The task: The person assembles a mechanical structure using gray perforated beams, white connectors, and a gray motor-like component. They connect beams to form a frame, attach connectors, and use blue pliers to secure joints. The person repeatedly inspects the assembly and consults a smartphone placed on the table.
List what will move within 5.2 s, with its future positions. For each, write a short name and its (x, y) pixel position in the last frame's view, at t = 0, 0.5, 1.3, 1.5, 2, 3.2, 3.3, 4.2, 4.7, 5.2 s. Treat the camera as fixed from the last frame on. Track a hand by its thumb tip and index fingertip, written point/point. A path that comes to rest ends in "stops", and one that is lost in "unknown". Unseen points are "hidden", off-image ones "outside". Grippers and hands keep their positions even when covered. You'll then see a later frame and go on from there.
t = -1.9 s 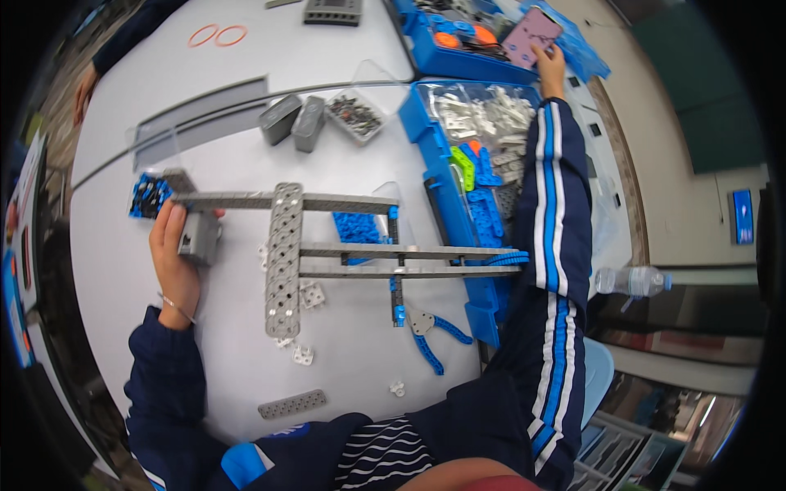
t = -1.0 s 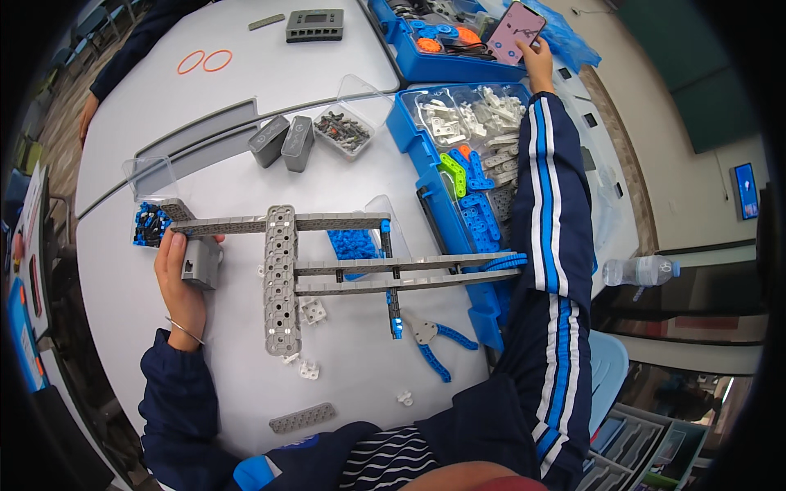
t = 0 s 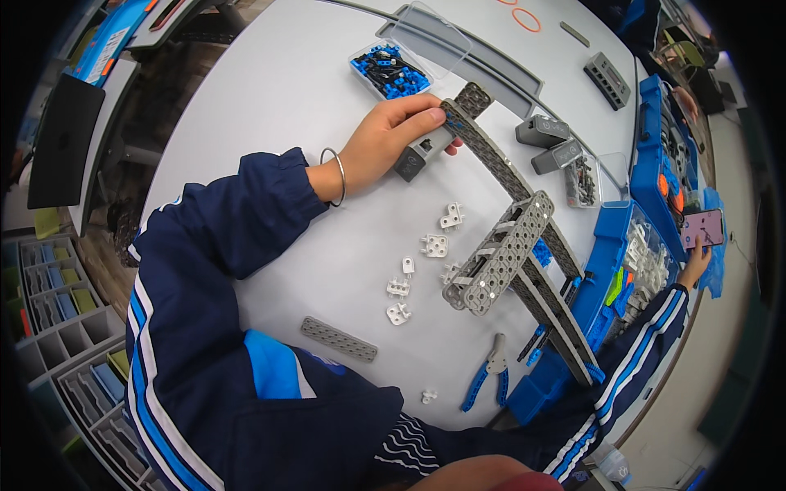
gray perforated beam frame assembly: (518, 249) (513, 250) (494, 260) (487, 256) (521, 259) (500, 465) (502, 473) (525, 481) (515, 477) (517, 484)
gray motor with attached short beam: (427, 146) (425, 147) (410, 147) (408, 144) (435, 147) outside outside (561, 351) (536, 384) (525, 387)
left hand: (443, 115)/(460, 129) (440, 114)/(456, 130) (420, 110)/(441, 119) (414, 103)/(434, 121) (453, 179)/(464, 133) (555, 33)/outside outside (534, 415)/(624, 356) (527, 429)/(597, 368) (520, 442)/(578, 352)
right hand: (700, 235)/(705, 239) (700, 234)/(706, 240) (697, 231)/(705, 239) (696, 229)/(704, 236) (714, 230)/(718, 235) (456, 458)/(486, 400) (449, 464)/(487, 408) (541, 485)/(543, 437) (552, 451)/(525, 431) (541, 450)/(519, 428)

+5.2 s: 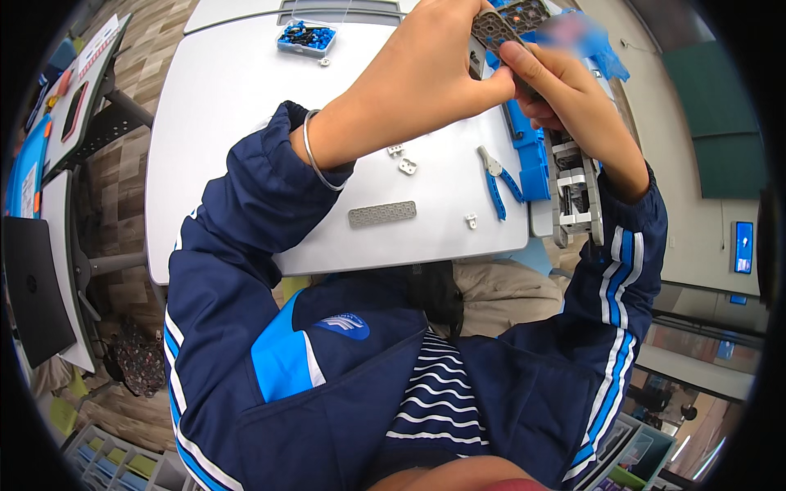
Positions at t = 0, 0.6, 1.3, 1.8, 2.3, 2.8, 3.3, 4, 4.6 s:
gray perforated beam frame assembly: (567, 166) (576, 168) (575, 157) (501, 131) (468, 139) (566, 162) stops
gray motor with attached short beam: (481, 49) (488, 56) (466, 29) (407, 33) (427, 41) (439, 61) (500, 134) (510, 179) (512, 181)
blue-handled pliers: (496, 177) (496, 177) (496, 177) (496, 177) (496, 177) (500, 169) (505, 178) (543, 201) (540, 202)
left hand: (507, 69)/(483, 27) (497, 76)/(481, 39) (473, 46)/(457, 31) outside outside (461, 17)/(495, 40) (527, 105)/(529, 94) (536, 150)/(557, 135) (532, 157)/(553, 141)
right hand: (506, 47)/(513, 95) (500, 57)/(520, 103) (521, 62)/(534, 105) (429, 94)/(456, 109) (444, 106)/(445, 91) (480, 186)/(505, 163) (495, 201)/(510, 186) (533, 234)/(546, 191) (529, 233)/(540, 193)

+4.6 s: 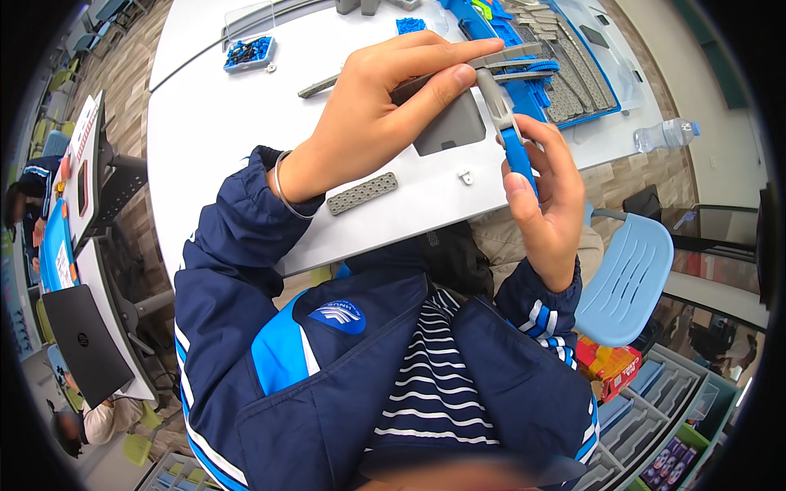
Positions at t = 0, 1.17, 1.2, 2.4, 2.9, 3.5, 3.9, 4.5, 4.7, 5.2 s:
gray perforated beam frame assembly: (518, 71) (518, 71) (518, 71) (518, 71) (518, 71) (518, 71) (393, 90) (398, 83) (398, 82) (409, 77)
gray motor with attached short beam: (447, 118) (425, 98) (426, 95) (408, 84) (333, 70) (288, 161) stops
blue-handled pliers: (508, 133) (512, 161) (513, 161) (489, 127) (473, 150) (416, 161) (338, 122) stops
small blue connector pin: hidden hidden hidden (460, 69) (444, 108) (385, 133) (319, 100) (310, 96) (310, 96) hidden
left hand: (466, 81)/(493, 52) (425, 49)/(496, 86) (428, 50)/(497, 77) (407, 48)/(456, 54) (328, 15)/(367, 11) (296, 105)/(291, 96) (302, 99)/(305, 88) (299, 94)/(307, 85) (301, 94)/(307, 86) (310, 98)/(314, 90)
right hand: (507, 175)/(511, 123) (504, 160)/(499, 130) (505, 160)/(499, 129) (470, 140)/(479, 99) (460, 162)/(461, 132) (410, 169)/(407, 151) (328, 124)/(343, 137) (327, 116)/(341, 129) (324, 117)/(336, 129) (326, 114)/(332, 135)

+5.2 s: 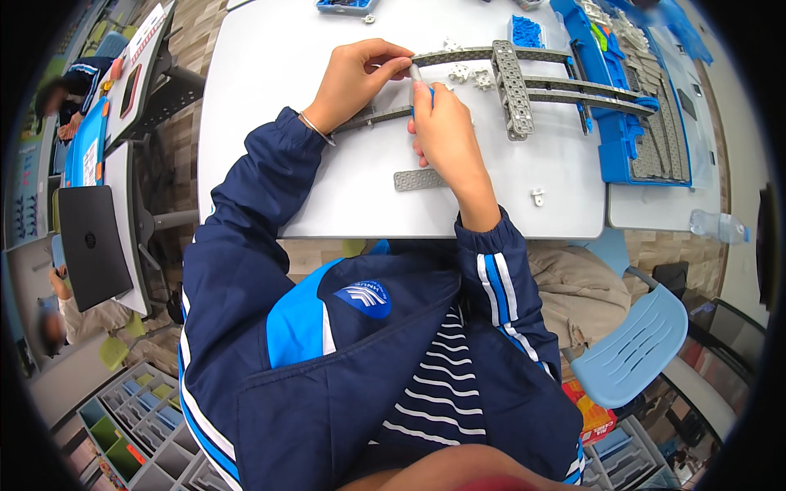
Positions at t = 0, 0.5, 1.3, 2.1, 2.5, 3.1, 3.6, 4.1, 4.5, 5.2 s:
gray perforated beam frame assembly: (536, 86) (543, 89) (543, 91) (521, 37) (533, 48) (539, 74) (536, 69) (536, 67) (546, 58) (548, 56)
blue-handled pliers: (422, 93) (430, 137) (433, 101) (516, 55) (497, 73) (469, 135) (496, 164) (491, 156) stops
left hand: (404, 63)/(410, 55) (410, 62)/(415, 56) (411, 64)/(420, 58) (411, 61)/(418, 49) (408, 48)/(430, 45) (445, 70)/(469, 80) (445, 82)/(459, 83) (434, 85)/(445, 77) (431, 83)/(442, 80) (433, 88)/(432, 85)
right hand: (417, 85)/(415, 108) (442, 124)/(425, 140) (426, 104)/(441, 91) (528, 55)/(502, 46) (505, 84)/(490, 68) (482, 142)/(459, 116) (487, 177)/(496, 149) (495, 117)/(501, 96) (474, 92)/(470, 70) (462, 94)/(455, 72)

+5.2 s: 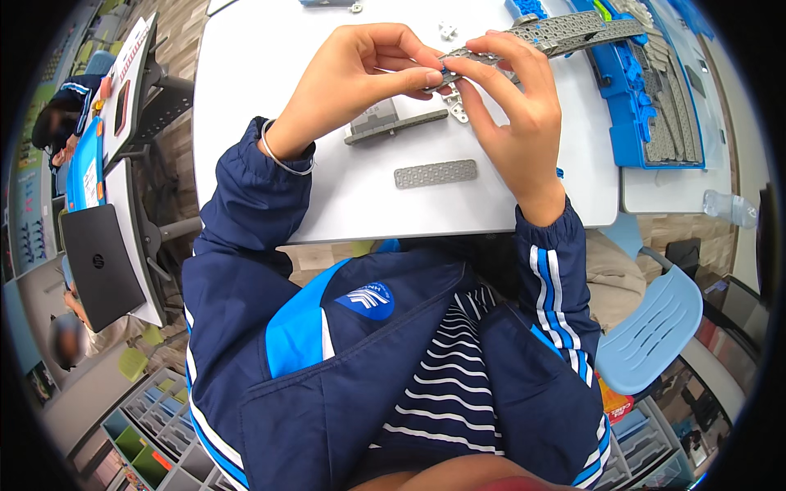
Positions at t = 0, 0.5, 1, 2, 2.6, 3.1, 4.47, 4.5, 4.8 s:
gray perforated beam frame assembly: (555, 37) (545, 41) (545, 41) (552, 40) (554, 46) (552, 50) (574, 202) (578, 214) (606, 220)
gray motor with attached short beam: (376, 119) (376, 119) (376, 119) (376, 119) (376, 119) (376, 119) (394, 93) (394, 91) (413, 102)
left hand: (432, 78)/(431, 74) (441, 88)/(437, 90) (437, 89)/(453, 85) (453, 99)/(469, 84) (450, 105)/(467, 89) (445, 86)/(460, 77) (392, 109)/(415, 75) (394, 108)/(420, 77) (402, 109)/(439, 83)
right hand: (464, 82)/(455, 59) (453, 96)/(454, 83) (459, 96)/(465, 90) (482, 104)/(472, 91) (471, 115)/(471, 106) (475, 120)/(466, 103) (540, 140)/(524, 101) (534, 155)/(522, 121) (533, 170)/(573, 183)

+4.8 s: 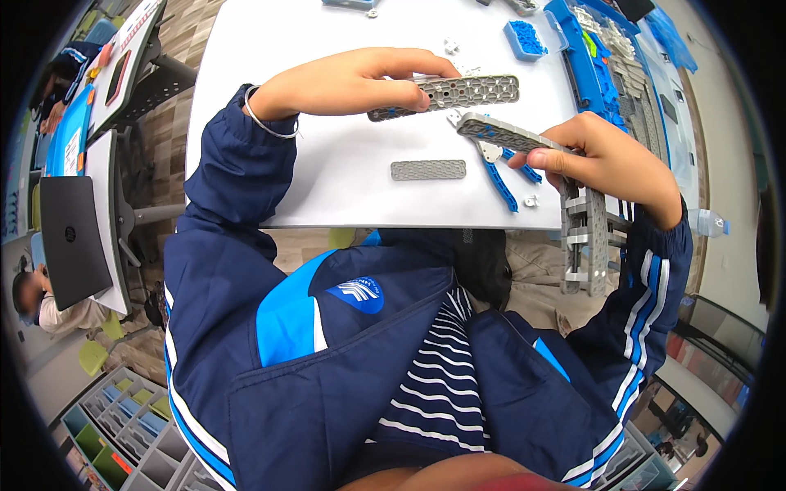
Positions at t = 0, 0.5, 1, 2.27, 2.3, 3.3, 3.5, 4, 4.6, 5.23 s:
gray perforated beam frame assembly: (585, 209) (574, 203) (573, 200) (560, 257) (559, 258) (553, 260) (557, 270) (554, 234) (538, 110) (519, 97)
gray motor with attached short beam: (430, 95) (422, 112) (419, 116) (423, 132) (423, 135) (446, 129) (455, 130) (436, 128) (389, 97) (377, 109)
left hand: (415, 101)/(447, 86) (429, 141)/(441, 112) (438, 150)/(432, 137) (409, 175)/(445, 139) (409, 176)/(445, 141) (420, 183)/(467, 155) (423, 188)/(460, 160) (424, 175)/(446, 149) (415, 92)/(422, 112) (403, 107)/(416, 119)
right hand: (524, 163)/(555, 181) (508, 163)/(513, 189) (498, 163)/(506, 198) (486, 201)/(497, 153) (485, 202)/(497, 155) (491, 205)/(505, 176) (495, 206)/(497, 175) (476, 181)/(503, 180) (609, 11)/(612, 16) (637, 22)/(637, 10)

